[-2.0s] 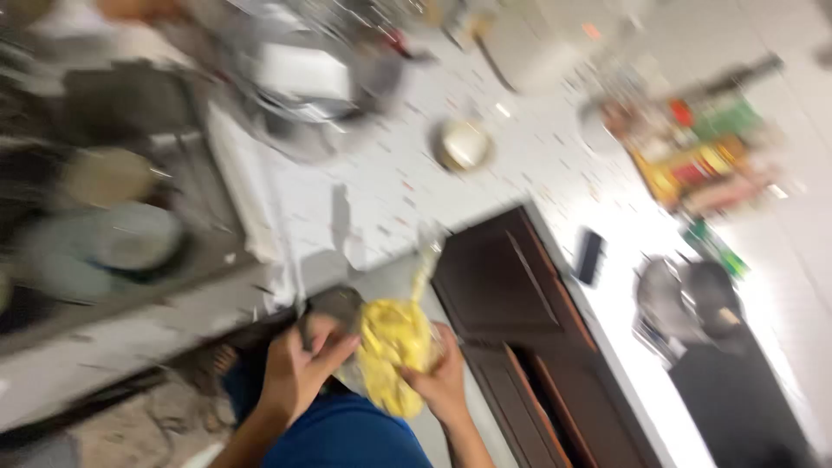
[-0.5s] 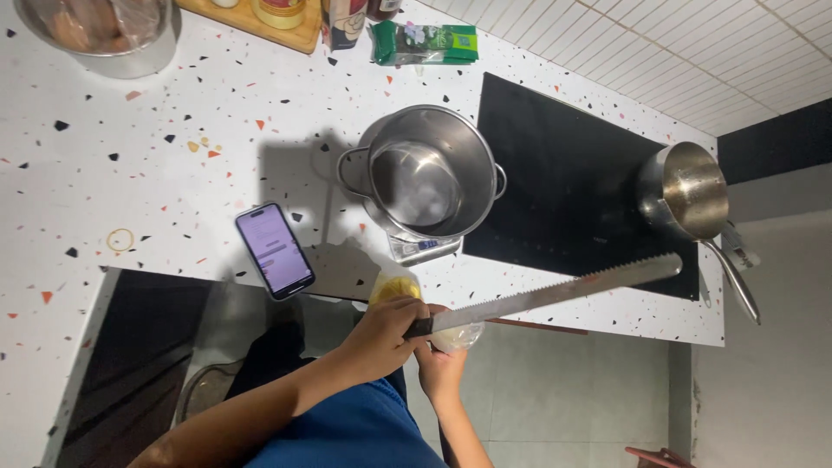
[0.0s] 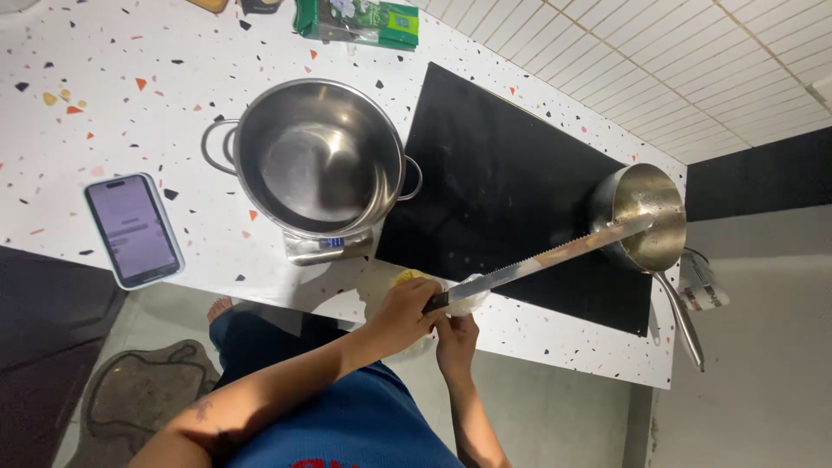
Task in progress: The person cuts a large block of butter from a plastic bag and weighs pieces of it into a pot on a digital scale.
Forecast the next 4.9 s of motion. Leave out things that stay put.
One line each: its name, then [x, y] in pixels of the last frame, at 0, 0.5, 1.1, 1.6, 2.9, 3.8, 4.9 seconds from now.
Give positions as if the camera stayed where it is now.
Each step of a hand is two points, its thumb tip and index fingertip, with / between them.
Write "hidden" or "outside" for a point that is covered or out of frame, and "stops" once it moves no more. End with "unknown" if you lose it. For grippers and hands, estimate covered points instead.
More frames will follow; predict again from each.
butter block in clear plastic bag: [411, 289] [468, 306] [477, 311] [467, 325] [142, 196] [158, 193] [136, 215]
long serrated knife: [536, 264] [410, 278] [418, 288] [180, 191] [155, 139] [167, 95] [154, 172]
smartphone in light case: [133, 230] [133, 230] [133, 230] [174, 236] [28, 197] stops
left hand: [443, 313]/[439, 298] [349, 304]/[345, 286] [356, 308]/[354, 290] [255, 261]/[212, 272] [164, 235]/[97, 181] [134, 184]/[109, 177] [115, 253]/[100, 236]
right hand: [438, 314]/[438, 306] [517, 306]/[514, 299] [532, 316]/[522, 309] [508, 329]/[509, 340] [221, 247]/[222, 226] [247, 277]/[251, 303] [261, 293]/[269, 296]

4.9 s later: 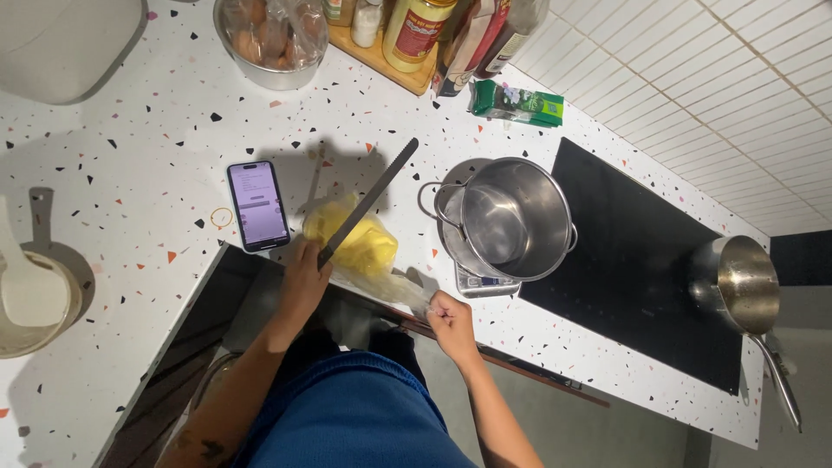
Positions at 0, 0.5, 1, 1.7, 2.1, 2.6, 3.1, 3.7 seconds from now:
butter block in clear plastic bag: [355, 238] [369, 252] [367, 246] [368, 244] [368, 246] [371, 248] [367, 252] [335, 294]
long serrated knife: [365, 205] [420, 186] [438, 204] [440, 206] [440, 207] [438, 205] [431, 200] [387, 245]
left hand: [327, 262]/[320, 248] [385, 249]/[367, 226] [401, 261]/[382, 239] [401, 259]/[381, 239] [402, 261]/[382, 241] [404, 259]/[380, 238] [393, 255]/[378, 237] [380, 342]/[358, 324]
right hand: [428, 315]/[436, 318] [408, 366]/[415, 342] [403, 327]/[406, 345] [410, 342]/[431, 332] [409, 323]/[408, 323] [408, 353]/[412, 357] [438, 327]/[431, 328] [467, 348]/[470, 323]

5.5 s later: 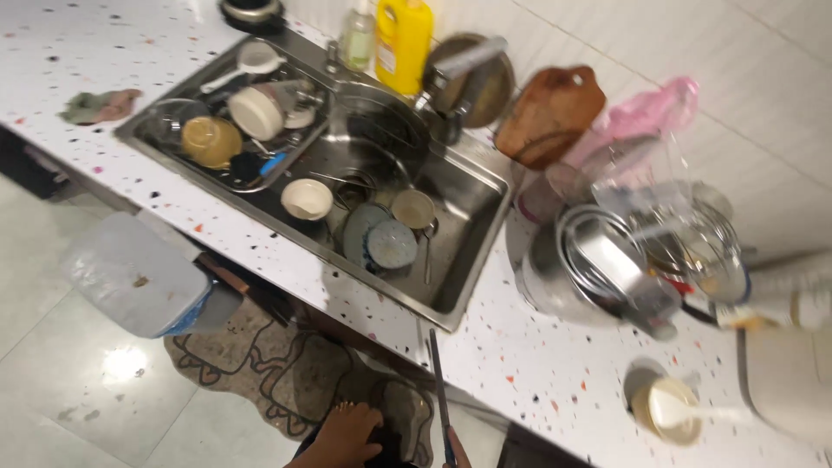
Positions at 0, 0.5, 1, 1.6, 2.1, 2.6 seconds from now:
left hand: [377, 450]/[375, 428] outside outside outside outside outside

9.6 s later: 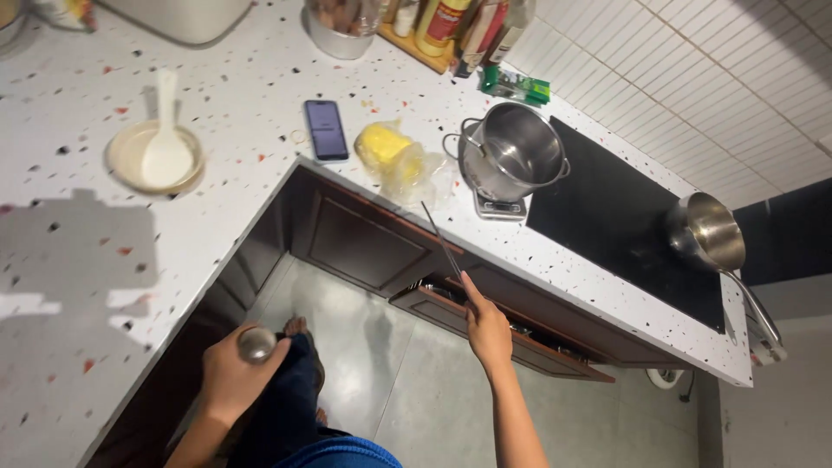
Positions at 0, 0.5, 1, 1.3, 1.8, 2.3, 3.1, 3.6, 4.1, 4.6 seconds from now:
long serrated knife: [447, 252] [452, 175] [452, 165] [462, 176] [449, 184] [441, 179] [434, 187] [432, 185] [424, 205] [392, 196]
stainless steel pestle: [256, 344] [401, 178] [393, 163] [400, 171] [432, 179] [466, 206] [464, 209] [465, 208] [470, 189] [444, 151]
left hand: [285, 338]/[267, 333] [414, 186]/[400, 171] [398, 170]/[387, 148] [405, 175]/[391, 152] [443, 176]/[432, 169] [471, 178]/[460, 183] [359, 155]/[353, 137] [443, 230]/[444, 226] [447, 233]/[420, 213] [388, 220]/[378, 207]
right hand: [467, 308]/[464, 273] [474, 203]/[460, 176] [485, 192]/[468, 168] [490, 200]/[473, 177] [485, 215]/[469, 190] [492, 235]/[473, 212] [477, 232]/[470, 228] [476, 228]/[462, 223] [474, 216]/[457, 206] [452, 175]/[441, 171]

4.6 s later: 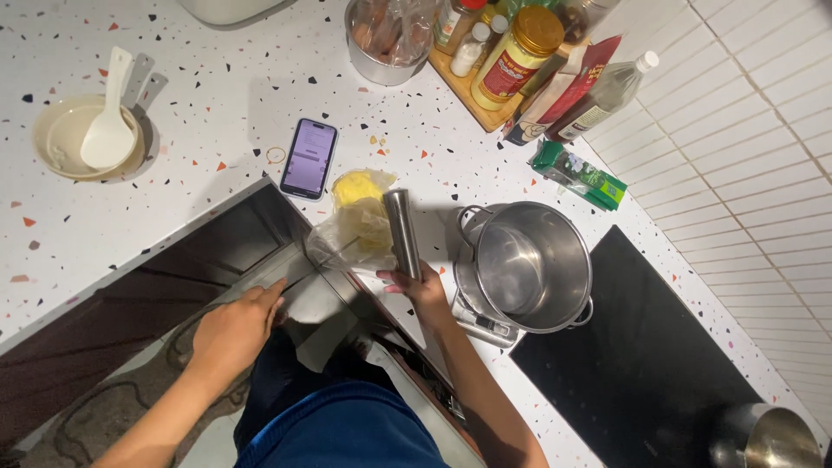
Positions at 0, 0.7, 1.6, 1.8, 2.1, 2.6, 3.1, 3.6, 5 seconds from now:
long serrated knife: [306, 274] [292, 241] [297, 236] [301, 236] [296, 236] [292, 235] [294, 233] [295, 230] [297, 247]
stainless steel pestle: [404, 239] [410, 226] [392, 253] [385, 244] [393, 243] [351, 254] [389, 199] [415, 191] [391, 209]
left hand: [280, 305]/[283, 282] [246, 260]/[262, 246] [251, 252]/[265, 237] [256, 250]/[264, 236] [256, 249]/[261, 236] [258, 247]/[264, 233] [263, 244]/[268, 233] [259, 246]/[267, 232] [257, 258]/[267, 244]
right hand: [399, 274]/[394, 260] [397, 259]/[394, 252] [383, 286]/[396, 269] [378, 276]/[394, 265] [381, 274]/[396, 262] [349, 283]/[364, 267] [387, 230]/[403, 214] [400, 220]/[411, 204] [392, 241]/[400, 221]

